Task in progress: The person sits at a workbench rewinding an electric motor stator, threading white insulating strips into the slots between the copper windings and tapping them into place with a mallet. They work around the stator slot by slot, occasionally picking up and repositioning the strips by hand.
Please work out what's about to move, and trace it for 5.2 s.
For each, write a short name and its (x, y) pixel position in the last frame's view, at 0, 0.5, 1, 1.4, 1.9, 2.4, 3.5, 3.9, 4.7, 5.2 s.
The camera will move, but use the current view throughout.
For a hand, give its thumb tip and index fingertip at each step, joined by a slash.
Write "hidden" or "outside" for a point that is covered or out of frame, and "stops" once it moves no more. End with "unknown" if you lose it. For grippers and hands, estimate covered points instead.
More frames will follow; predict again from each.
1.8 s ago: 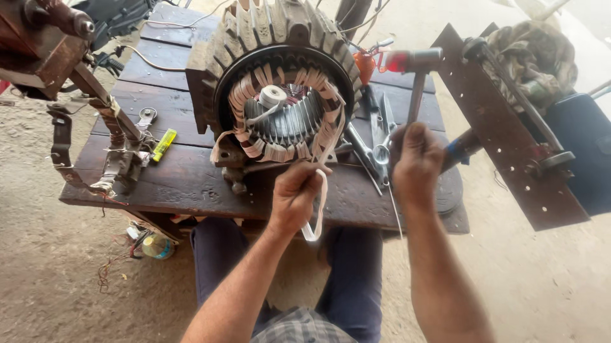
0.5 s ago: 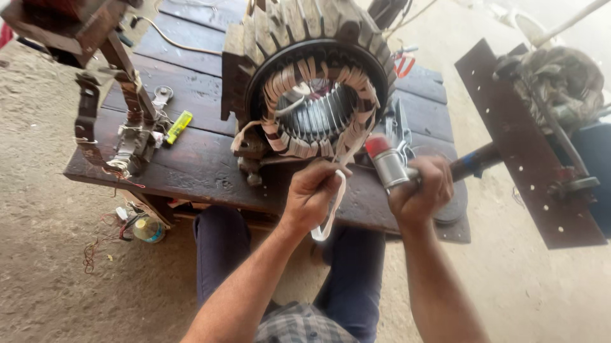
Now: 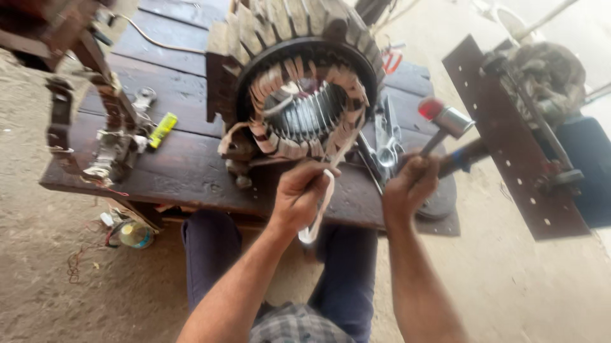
metal mallet with red tip: (432, 143) (393, 145) (361, 180) (337, 192) (394, 111) (381, 135) (407, 198) stops
white insulating tape strip: (327, 193) (326, 191) (328, 199) (329, 193) (345, 190) (338, 193) (315, 210) (301, 207) (300, 200) (294, 200)
left hand: (326, 178)/(334, 175) (328, 173)/(335, 171) (335, 178)/(339, 170) (350, 187)/(350, 181) (350, 181)/(347, 174) (344, 181)/(341, 174) (306, 243)/(321, 236) (251, 232)/(265, 207) (316, 163)/(313, 140) (310, 166)/(316, 147)
right hand: (422, 153)/(410, 158) (397, 158)/(397, 159) (368, 172)/(379, 147) (351, 188)/(347, 155) (381, 115)/(399, 97) (386, 141)/(399, 110) (341, 180)/(318, 182) (302, 177)/(295, 182) (288, 187)/(296, 189) (300, 195)/(291, 182)

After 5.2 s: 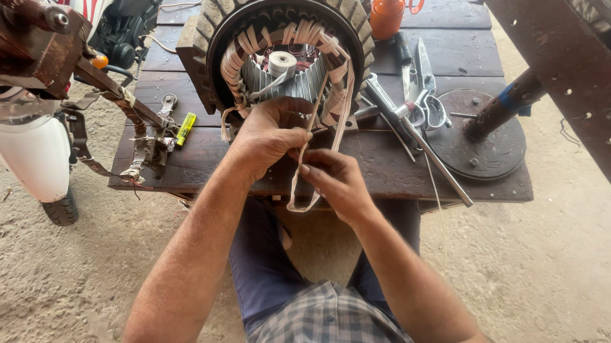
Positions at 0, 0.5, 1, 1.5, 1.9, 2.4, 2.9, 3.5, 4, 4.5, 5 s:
white insulating tape strip: (299, 174) (295, 174) (293, 179) (282, 178) (303, 172) (304, 172) (305, 166) (317, 153) (320, 149) (322, 138) (301, 134)
left hand: (307, 137)/(314, 116) (304, 154)/(308, 125) (305, 162)/(303, 129) (298, 138)/(300, 123) (314, 136)/(319, 138) (309, 146)/(310, 140) (302, 134)/(311, 139) (309, 119)/(310, 125) (323, 128)/(325, 118) (318, 109)/(328, 97) (300, 99)/(310, 95)
right hand: (305, 169)/(297, 157) (325, 154)/(314, 145) (318, 144)/(311, 143) (323, 147)/(315, 148) (325, 148)/(316, 150) (320, 132)/(313, 132) (328, 134)/(317, 137) (331, 131)/(320, 135) (336, 131)/(327, 133) (339, 123)/(328, 125) (328, 112)/(317, 118)

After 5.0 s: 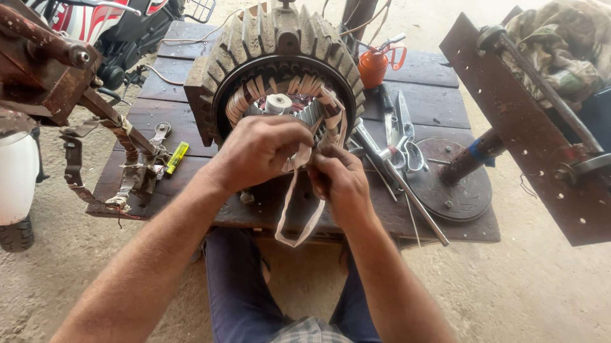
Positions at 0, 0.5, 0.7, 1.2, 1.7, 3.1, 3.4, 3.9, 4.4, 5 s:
white insulating tape strip: (296, 173) (282, 179) (276, 177) (270, 180) (297, 180) (299, 175) (295, 171) (367, 143) (337, 173) (384, 115)
left hand: (298, 142)/(307, 140) (284, 158)/(284, 159) (279, 151)/(281, 153) (273, 157)/(281, 158) (308, 147)/(325, 135) (303, 145)/(313, 138) (307, 135)/(317, 136) (309, 132)/(312, 124) (304, 131)/(308, 122) (304, 129)/(309, 124)
right hand: (321, 154)/(311, 159) (314, 135)/(305, 140) (312, 133)/(306, 137) (304, 145)/(307, 144) (314, 156)/(321, 150) (321, 160)/(333, 163) (309, 168)/(316, 168) (350, 134)/(366, 113) (338, 120)/(339, 117) (372, 107)/(376, 107)

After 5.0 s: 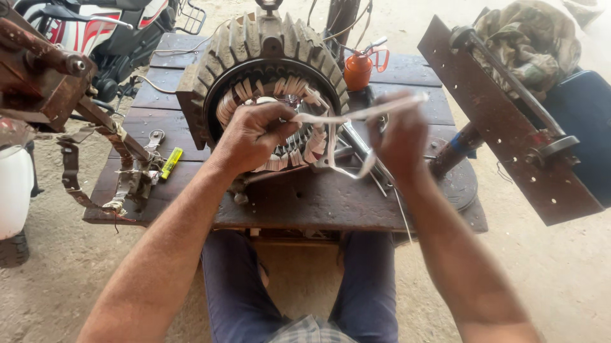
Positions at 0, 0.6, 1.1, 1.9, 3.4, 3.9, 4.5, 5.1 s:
white insulating tape strip: (368, 112) (346, 146) (344, 182) (315, 197) (286, 199) (272, 211) (341, 224) (331, 203)
left hand: (293, 130)/(298, 124) (292, 130)/(299, 122) (295, 128)/(299, 122) (310, 125)/(315, 114) (312, 108)/(326, 55) (314, 104)/(345, 56) (302, 198)/(292, 191) (326, 187)/(321, 190)
right hand: (355, 106)/(361, 106) (329, 131)/(328, 124) (334, 130)/(339, 110) (299, 257)/(312, 230) (268, 240)/(276, 246) (248, 270)/(259, 267) (366, 253)/(359, 256) (386, 173)/(392, 172)

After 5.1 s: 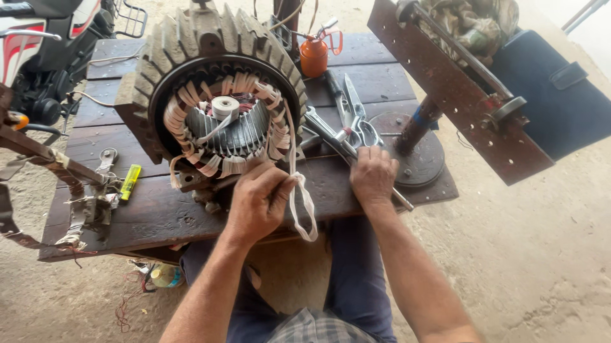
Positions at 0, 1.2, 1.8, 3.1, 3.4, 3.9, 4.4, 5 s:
metal mallet with red tip: (380, 177) (329, 109) (309, 104) (303, 119) (289, 131) (312, 149) (308, 127) (298, 115)
white insulating tape strip: (304, 195) (304, 198) (303, 202) (297, 204) (294, 203) (280, 213) (278, 168) (286, 166)
right hand: (356, 156)/(362, 153) (324, 115)/(319, 133) (309, 103)/(315, 124) (309, 127)/(313, 137) (294, 136)/(308, 142) (291, 143)/(326, 130) (279, 130)/(307, 119) (283, 123)/(306, 124)

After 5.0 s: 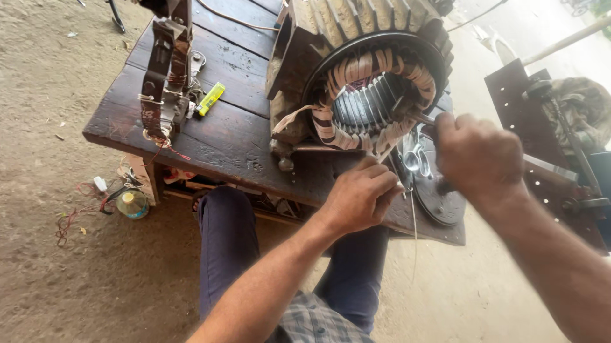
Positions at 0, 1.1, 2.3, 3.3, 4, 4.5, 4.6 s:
metal mallet with red tip: (468, 138) (454, 163) (442, 144) (543, 215) stops
white insulating tape strip: (387, 167) (392, 187) (388, 197) (378, 182) (407, 137) (427, 125) (420, 126)
left hand: (397, 191)/(390, 189) (396, 191)/(389, 189) (392, 193)/(386, 194) (390, 164)/(381, 168) (382, 169)/(374, 174) (370, 149)/(366, 160) (369, 138)/(365, 153)
right hand: (425, 133)/(444, 144) (429, 151)/(452, 158) (423, 152)/(391, 164) (350, 217)/(342, 207) (403, 115)/(410, 116) (443, 117)/(441, 122) (412, 128)/(420, 133)

